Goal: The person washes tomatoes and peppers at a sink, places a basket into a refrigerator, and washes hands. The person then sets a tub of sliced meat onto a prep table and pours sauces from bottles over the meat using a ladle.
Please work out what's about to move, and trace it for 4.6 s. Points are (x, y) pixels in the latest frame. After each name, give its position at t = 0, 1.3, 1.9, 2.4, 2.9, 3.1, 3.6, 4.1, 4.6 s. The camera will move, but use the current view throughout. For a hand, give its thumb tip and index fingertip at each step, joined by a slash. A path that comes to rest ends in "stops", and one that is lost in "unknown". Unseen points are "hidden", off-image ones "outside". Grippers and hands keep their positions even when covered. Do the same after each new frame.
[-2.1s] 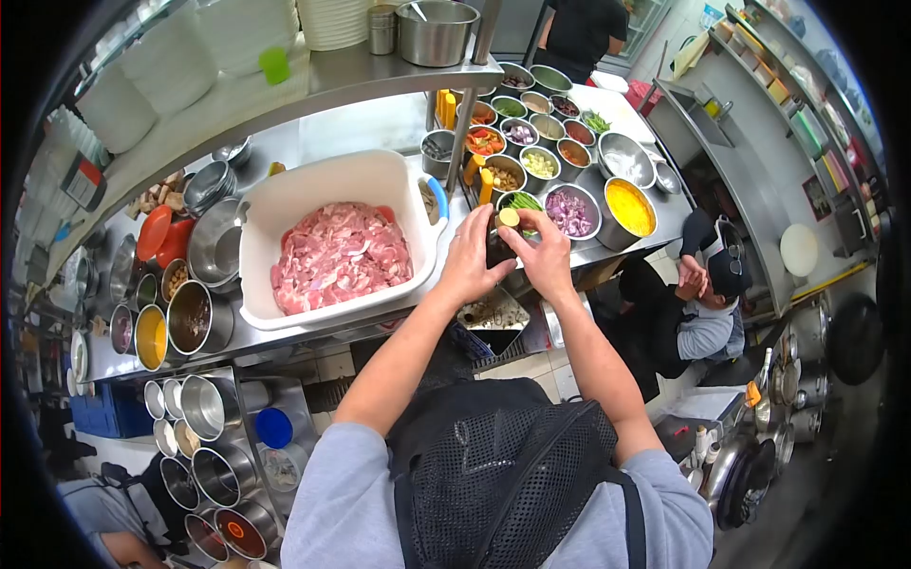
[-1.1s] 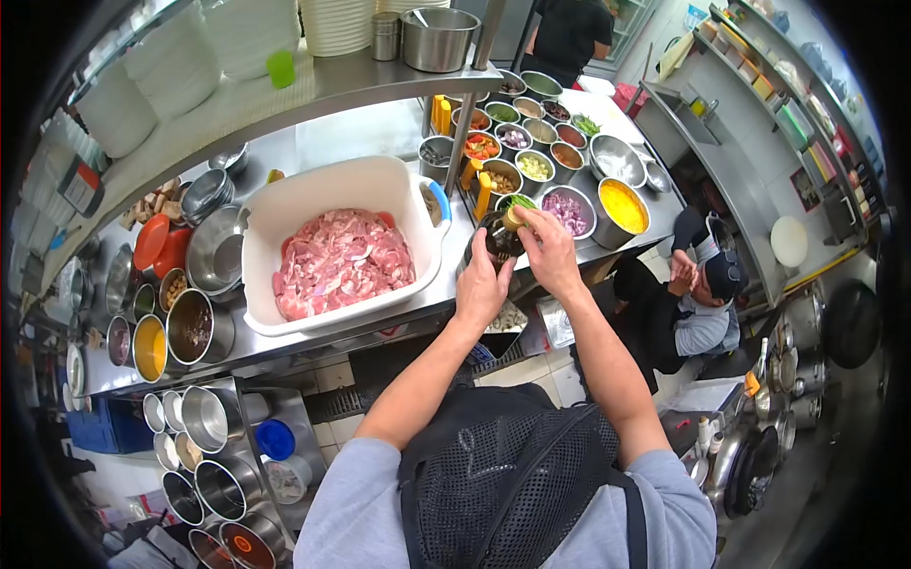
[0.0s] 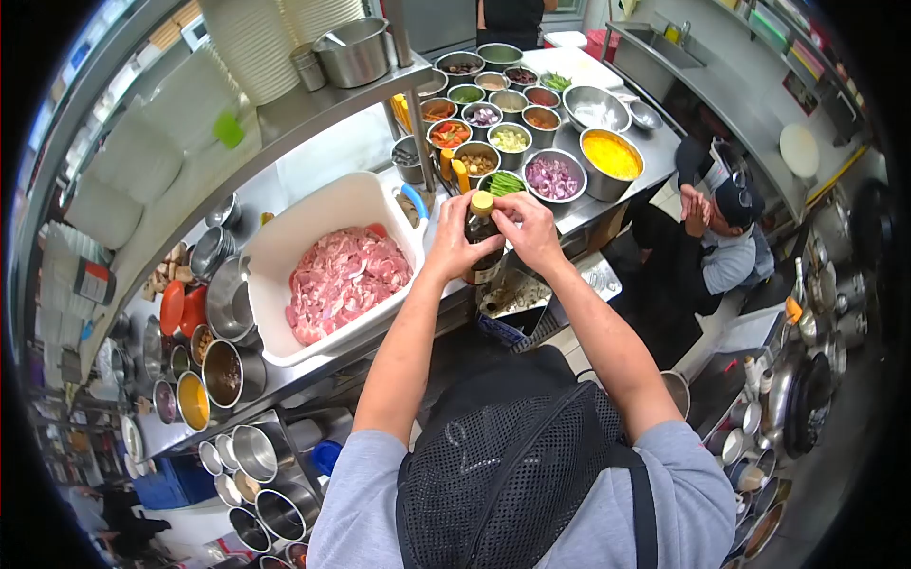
dark soy sauce bottle with yellow cap: (484, 239) (493, 216) (482, 216) (480, 225) (482, 223) (485, 229) (479, 230) (450, 236) (463, 223)
left hand: (501, 241)/(474, 191) (489, 238)/(477, 190) (499, 241)/(455, 200) (483, 246)/(461, 196) (483, 239)/(462, 190) (488, 226)/(468, 195) (499, 212)/(470, 181) (490, 218)/(453, 189) (486, 241)/(463, 182)
right hand: (498, 211)/(495, 200) (498, 208)/(504, 195) (483, 212)/(496, 190) (487, 217)/(489, 206) (486, 214)/(486, 195) (489, 209)/(484, 199) (469, 200)/(484, 198) (458, 203)/(463, 193) (472, 210)/(477, 201)

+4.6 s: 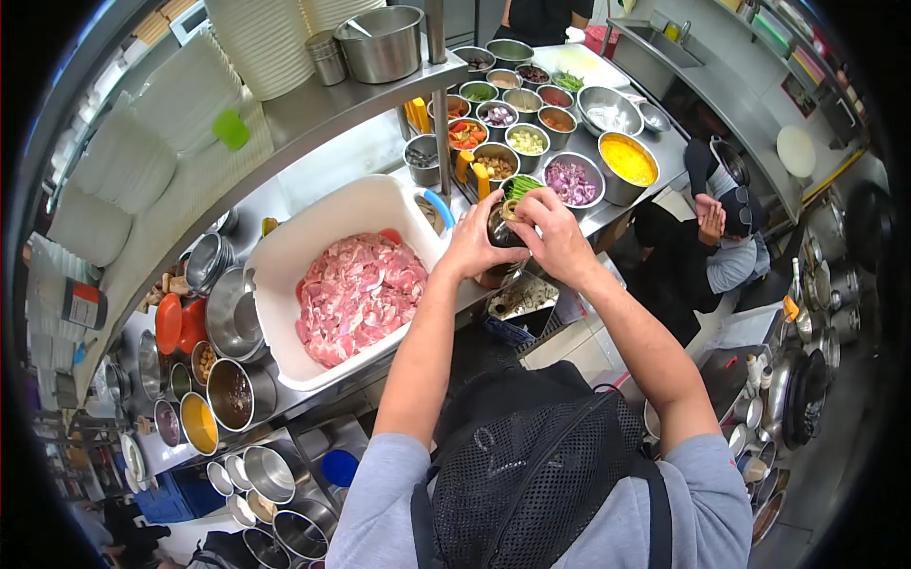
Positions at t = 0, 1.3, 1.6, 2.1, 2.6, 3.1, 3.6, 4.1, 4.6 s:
dark soy sauce bottle with yellow cap: (504, 238) (521, 231) (523, 235) (503, 241) hidden hidden hidden (479, 213) (479, 213)
left hand: (524, 256)/(499, 191) (540, 253)/(521, 243) (539, 253)/(520, 240) (509, 219)/(496, 220) (555, 283)/(520, 267) (604, 519)/(631, 504) outside outside (418, 514)/(413, 512)
right hand: (519, 226)/(524, 217) (544, 229)/(541, 218) (547, 243)/(542, 221) (588, 422)/(612, 409) outside outside outside outside (416, 434)/(415, 432)

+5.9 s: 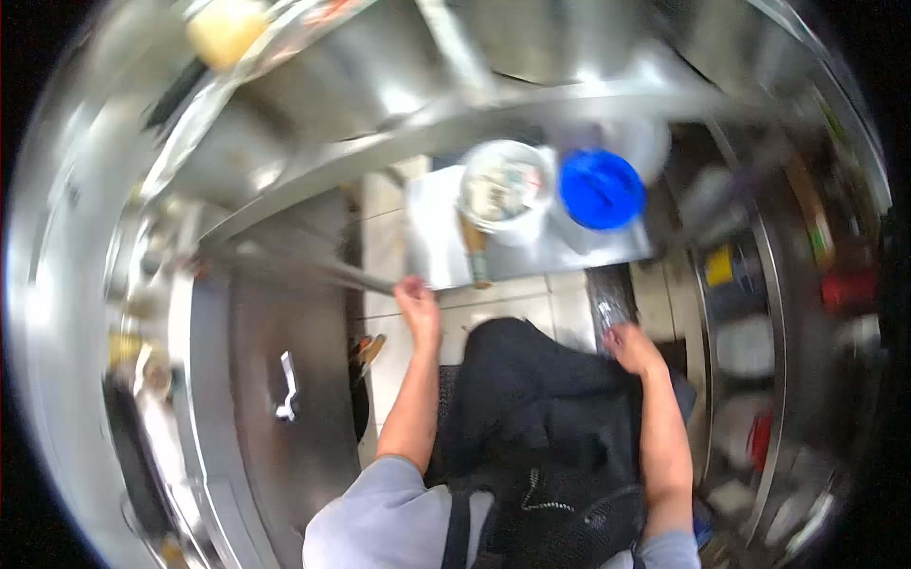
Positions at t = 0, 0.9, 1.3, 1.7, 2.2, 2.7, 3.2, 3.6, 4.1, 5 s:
steel ladle with wooden handle: hidden (139, 251) (46, 326) hidden hidden hidden hidden hidden hidden hidden
left hand: (426, 286)/(418, 277) outside unknown
right hand: (607, 342)/(610, 340) (149, 264)/(142, 239) (41, 338)/(55, 329) unknown

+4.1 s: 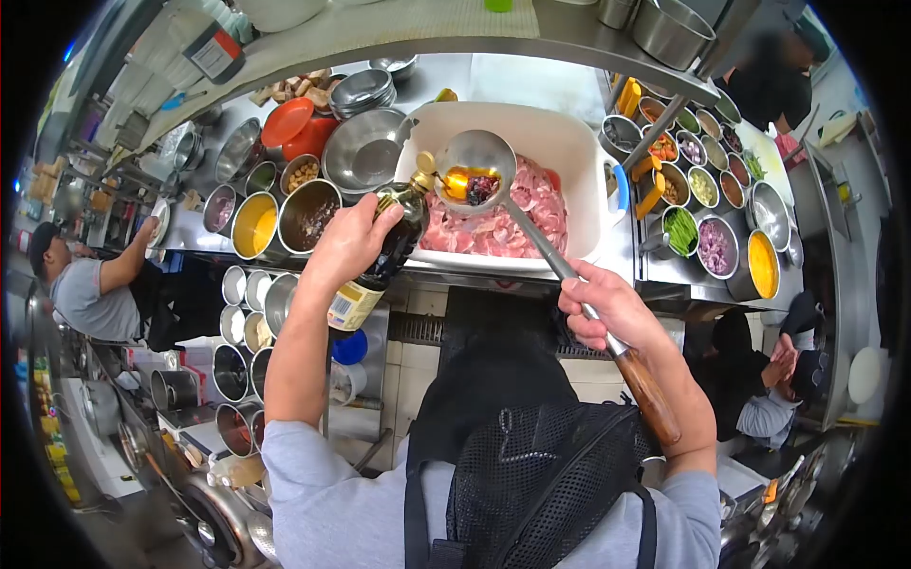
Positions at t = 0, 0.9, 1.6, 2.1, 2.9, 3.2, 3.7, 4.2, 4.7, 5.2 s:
dark soy sauce bottle with yellow cap: (379, 253) (386, 249) (388, 249) (386, 245) (388, 243) (393, 238) stops
left hand: (398, 209)/(376, 218) (412, 204)/(385, 216) (415, 204)/(388, 215) (415, 201)/(388, 211) (419, 195)/(390, 207) (423, 192)/(394, 205) (430, 190)/(400, 202) (421, 189)/(393, 204) (426, 190)/(398, 199) (428, 190)/(399, 198)
right hand: (568, 284)/(549, 265) (565, 296)/(553, 266) (568, 296)/(551, 274) (568, 302)/(570, 262) (568, 293)/(555, 266) (571, 289)/(580, 242) (578, 291)/(565, 264) stops

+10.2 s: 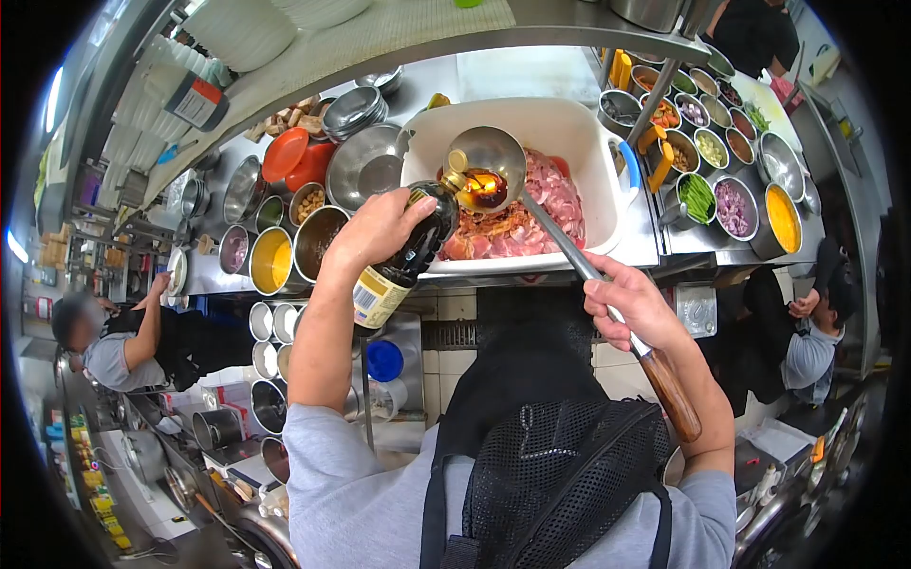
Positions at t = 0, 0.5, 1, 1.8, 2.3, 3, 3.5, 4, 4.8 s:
dark soy sauce bottle with yellow cap: (406, 250) (406, 248) (386, 307) (470, 470) (447, 508) (607, 418) (706, 360) (718, 303) (704, 275)
steel ladle with wooden handle: (574, 255) (573, 252) (602, 217) (616, 205) (576, 255) (576, 255) (576, 255) (576, 255) hidden
left hand: (433, 201)/(405, 214) (432, 199)/(404, 213) (363, 306)/(371, 319) (469, 470)/(468, 473) (477, 492)/(465, 490) (612, 431)/(597, 425) (696, 392)/(698, 370) (708, 330)/(710, 312) (706, 283)/(700, 272)
right hand: (591, 284)/(575, 256) (591, 278)/(574, 253) (631, 286)/(631, 236) (628, 227)/(619, 197) (441, 512)/(429, 483) (632, 415)/(636, 404) (707, 385)/(706, 391) (716, 326)/(717, 330) (710, 282)/(714, 284)

